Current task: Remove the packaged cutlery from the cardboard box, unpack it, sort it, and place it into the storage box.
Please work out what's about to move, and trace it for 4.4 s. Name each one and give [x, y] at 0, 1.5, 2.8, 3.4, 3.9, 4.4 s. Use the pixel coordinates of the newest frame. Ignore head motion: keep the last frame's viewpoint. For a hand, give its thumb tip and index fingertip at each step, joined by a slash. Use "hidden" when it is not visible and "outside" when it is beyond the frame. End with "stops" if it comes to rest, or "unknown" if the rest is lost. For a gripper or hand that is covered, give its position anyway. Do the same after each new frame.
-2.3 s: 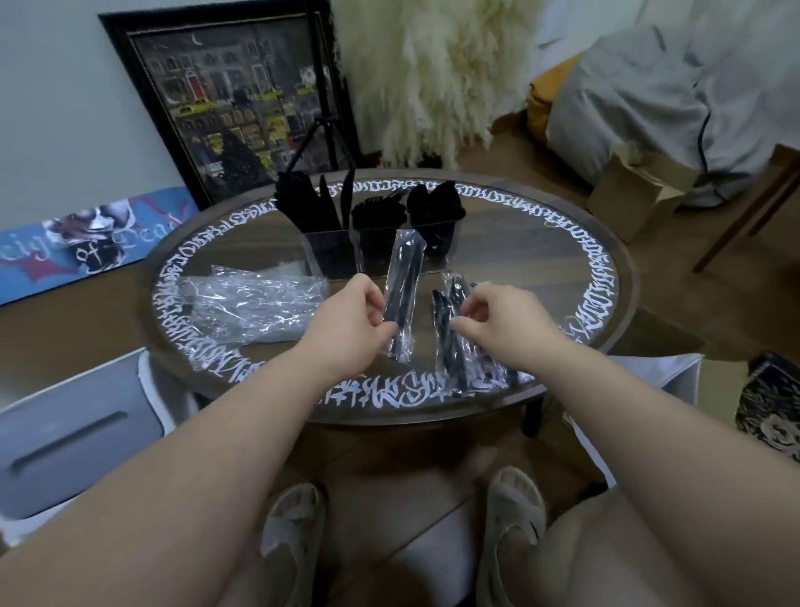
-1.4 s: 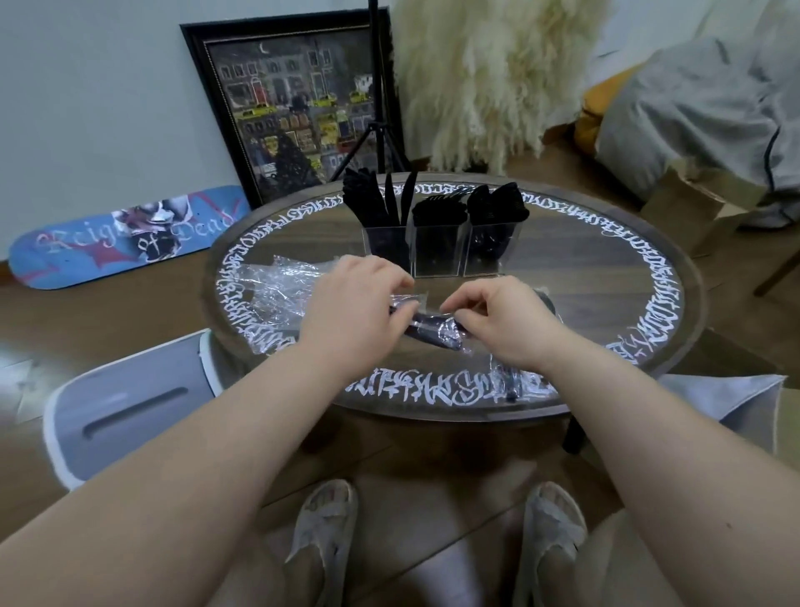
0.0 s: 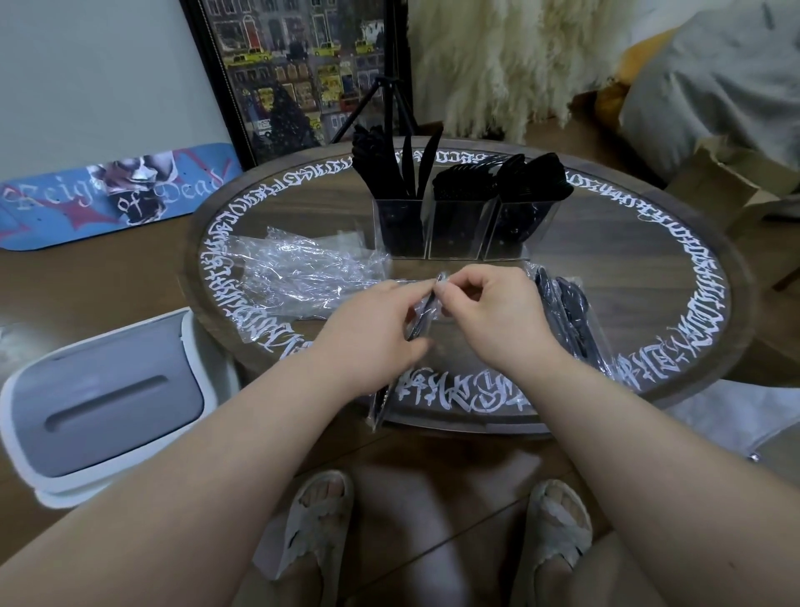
clear plastic cutlery packet: [412, 335] [418, 304] [412, 279] [368, 270] [387, 297] [380, 294]
black plastic knife: hidden hidden hidden [460, 267] [486, 257] [457, 244]
black plastic spoon: hidden hidden hidden [438, 266] [464, 255] [447, 240]
left hand: [434, 335]/[453, 283] [410, 316]/[410, 302] [361, 277]/[354, 240] [307, 263]/[308, 245] [392, 320]/[389, 283] [421, 226]/[421, 245]
right hand: [439, 280]/[435, 296] [523, 245]/[518, 219] [487, 273]/[482, 263] [516, 271]/[511, 266] [546, 262]/[539, 255] [504, 279]/[505, 272]

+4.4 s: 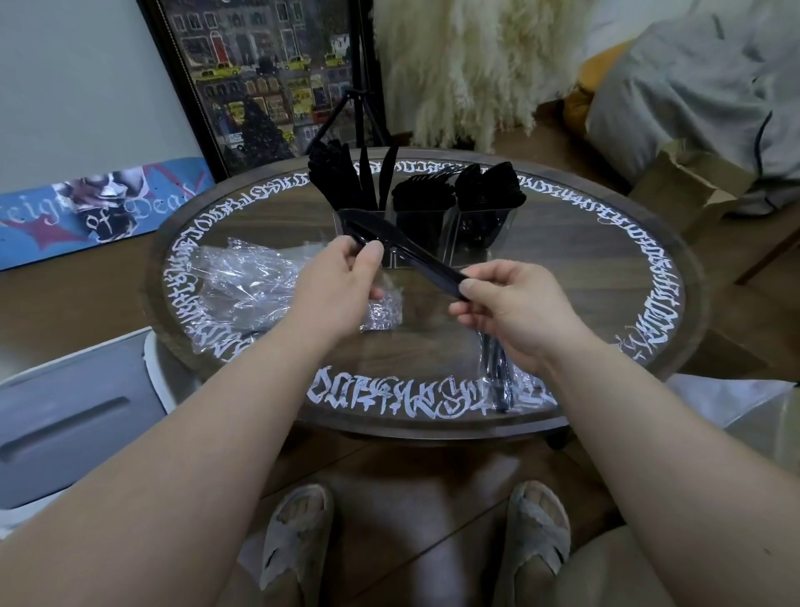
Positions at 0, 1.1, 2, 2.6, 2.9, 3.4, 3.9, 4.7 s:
black plastic knife: [412, 254] [420, 310] [413, 328] [410, 257] [391, 114] [352, 184] hidden hidden
black plastic fork: [410, 257] [417, 325] [409, 330] [361, 274] [345, 246] [342, 256] [397, 286] [423, 78]
black plastic spoon: [402, 250] [395, 307] [395, 316] [347, 272] [333, 245] [334, 259] [388, 286] [508, 131]
left hand: [375, 238]/[378, 256] [398, 278]/[416, 284] [404, 282]/[405, 291] [351, 221]/[351, 235] [330, 199]/[331, 209] [341, 211]/[335, 214] [398, 241]/[412, 225] [412, 40]/[416, 37]
right hand: [460, 287]/[460, 280] [424, 268]/[417, 264] [411, 281]/[392, 271] [424, 227]/[420, 215] [417, 83]/[406, 71] [370, 181]/[354, 163] [413, 217]/[405, 208] [553, 100]/[543, 91]

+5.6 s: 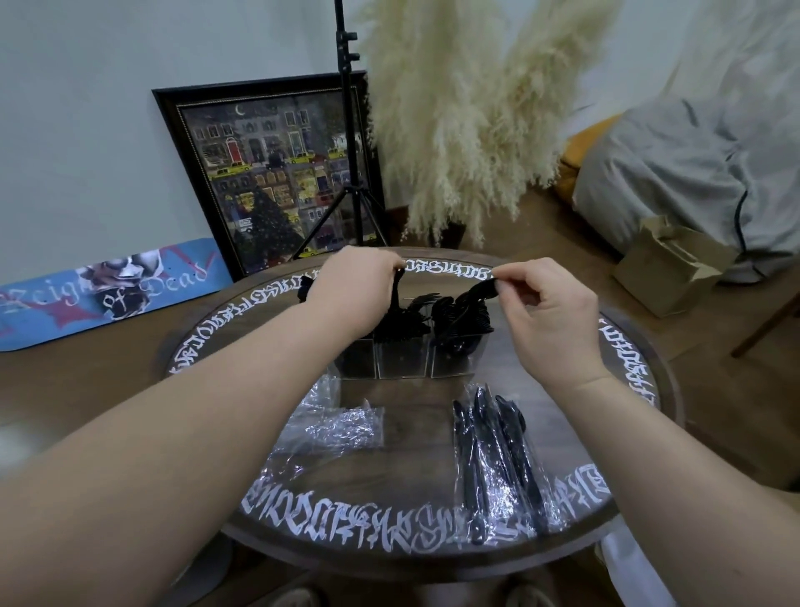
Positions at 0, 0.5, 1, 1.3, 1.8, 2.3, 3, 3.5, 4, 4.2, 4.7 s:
black plastic spoon: [470, 300] [497, 247] [455, 285] [451, 305] hidden hidden hidden hidden hidden hidden hidden
clear plastic cutlery packet: [519, 457] [519, 457] [519, 457] [519, 457] [519, 457] [519, 457] [562, 405] [446, 445] [357, 486] [350, 488] [372, 490]
left hand: [383, 266]/[399, 260] [456, 309]/[442, 265] [438, 309]/[443, 286] [438, 308]/[435, 282] [448, 360]/[446, 325] [488, 512]/[486, 437] [526, 481]/[515, 412] [431, 471]/[426, 417] [338, 500]/[344, 476] [338, 502]/[337, 463] [363, 486]/[364, 465]
right hand: [503, 280]/[492, 273] [547, 208]/[536, 200] [472, 254]/[462, 253] [470, 292]/[442, 278] [510, 342]/[494, 323] [530, 468]/[554, 477] [572, 436]/[579, 446] [466, 471]/[467, 471] [379, 486]/[368, 454] [422, 467]/[413, 424] [393, 475]/[383, 468]

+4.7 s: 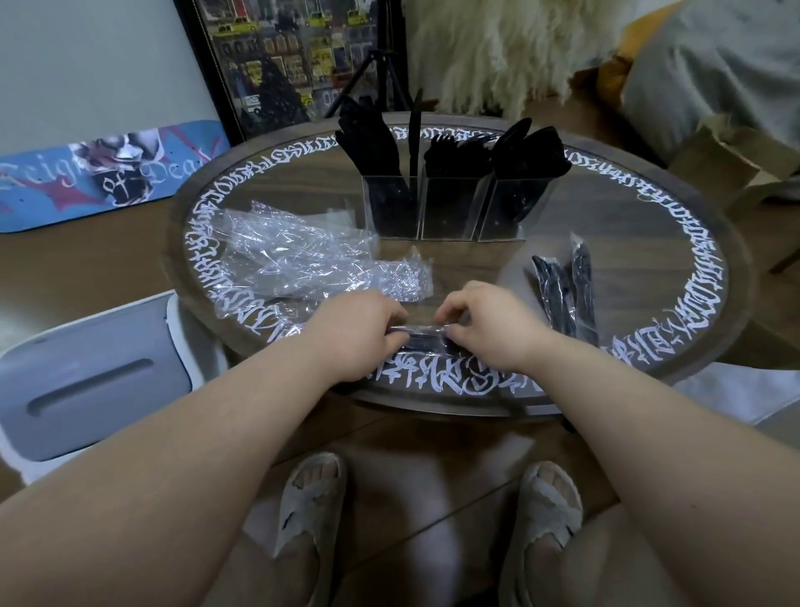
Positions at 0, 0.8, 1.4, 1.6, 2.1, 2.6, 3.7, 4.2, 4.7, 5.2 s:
clear plastic cutlery packet: [419, 338] [417, 307] [408, 299] [408, 301] [409, 292] [403, 274] [350, 257] [368, 283] [357, 292] [357, 292]
black plastic knife: hidden hidden hidden hidden hidden hidden [442, 248] [467, 249] [459, 233] [454, 278]
black plastic fork: hidden hidden hidden hidden hidden hidden hidden hidden [469, 228] [464, 282]
black plastic spoon: hidden hidden hidden hidden hidden hidden hidden [463, 243] [473, 225] [461, 269]
left hand: [411, 331]/[409, 316] [405, 308]/[404, 309] [394, 299]/[399, 289] [390, 302]/[405, 291] [393, 295]/[409, 282] [385, 260]/[373, 231] [294, 249]/[293, 232] [384, 310]/[377, 269] [422, 213]/[431, 247] [442, 243]/[439, 239]
right hand: [443, 323]/[431, 318] [450, 289]/[455, 291] [459, 279]/[444, 276] [460, 278]/[445, 281] [451, 281]/[439, 278] [460, 268]/[451, 268] [507, 241]/[505, 239] [525, 238]/[521, 236] [527, 244]/[526, 237] [479, 293]/[474, 274]

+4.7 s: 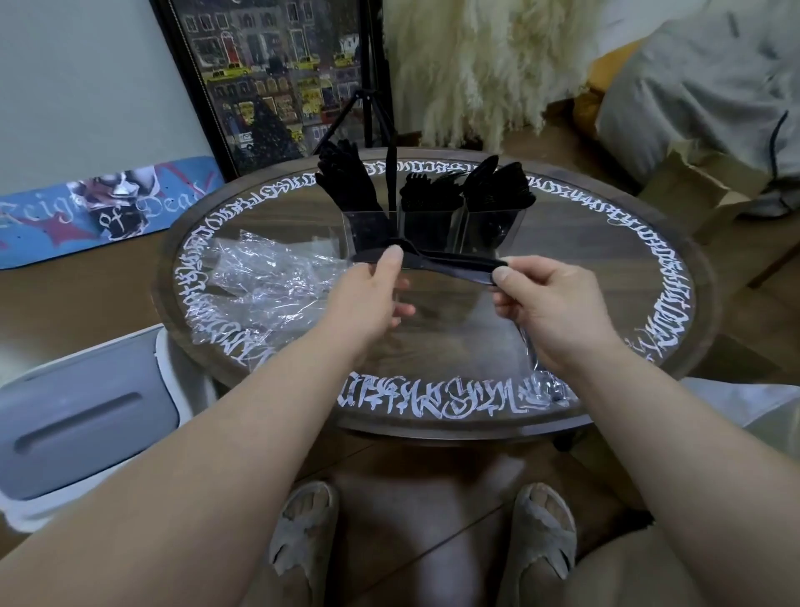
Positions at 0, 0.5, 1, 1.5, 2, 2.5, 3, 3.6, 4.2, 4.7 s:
black plastic knife: [431, 264] [429, 306] [434, 321] [416, 310] [355, 232] [364, 140] hidden hidden hidden hidden
black plastic fork: [440, 259] [438, 310] [445, 315] [439, 310] [471, 267] [465, 211] [460, 215] [412, 58] [428, 181] hidden
black plastic spoon: [444, 257] [435, 298] [441, 277] [428, 310] [466, 261] [470, 193] [453, 208] [475, 176] [548, 137] [536, 112]
left hand: [396, 247]/[406, 277] [416, 274]/[413, 270] [433, 287]/[443, 278] [424, 273]/[429, 278] [346, 191]/[347, 185] [353, 100]/[356, 117] [383, 155]/[390, 136] outside [430, 155]/[433, 163] [513, 193]/[497, 144]
right hand: [495, 273]/[493, 266] [453, 320]/[448, 301] [450, 274]/[445, 273] [437, 276]/[439, 276] [497, 225]/[491, 215] [498, 165]/[488, 142] [480, 178]/[473, 170] [519, 139]/[505, 122] [581, 112]/[576, 93] [583, 60]/[569, 60]

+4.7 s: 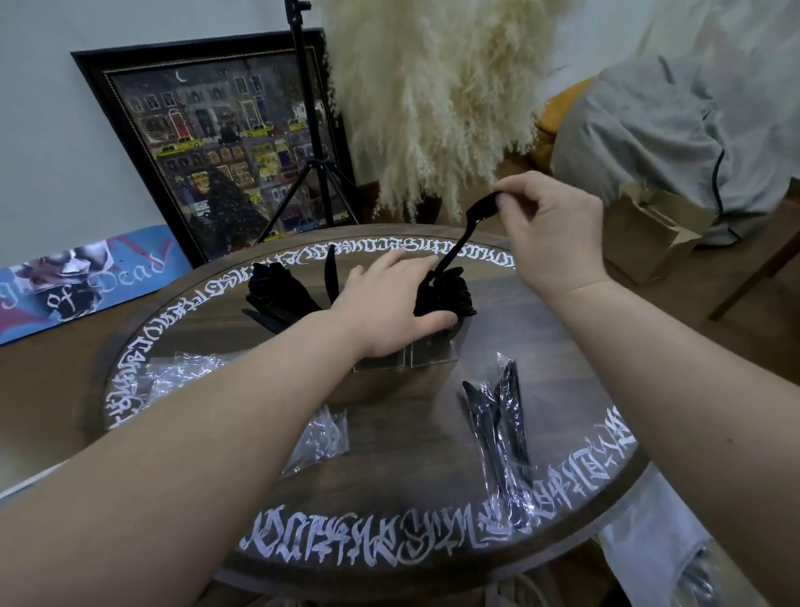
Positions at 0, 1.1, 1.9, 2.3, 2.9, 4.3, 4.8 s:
clear plastic cutlery packet: [514, 411] [512, 415] [512, 416] [425, 411] [351, 462] [365, 453] [353, 433]
left hand: [453, 311]/[436, 253] [479, 426]/[485, 393] [529, 422]/[523, 399] [417, 424]/[413, 401] [353, 472]/[342, 477] [355, 459]/[358, 466] [344, 454]/[343, 463]
right hand: [505, 190]/[493, 186] [506, 437]/[543, 450] [537, 429]/[542, 434] [456, 417]/[457, 380] [375, 456]/[355, 443] [369, 449]/[362, 458] [364, 440]/[381, 444]

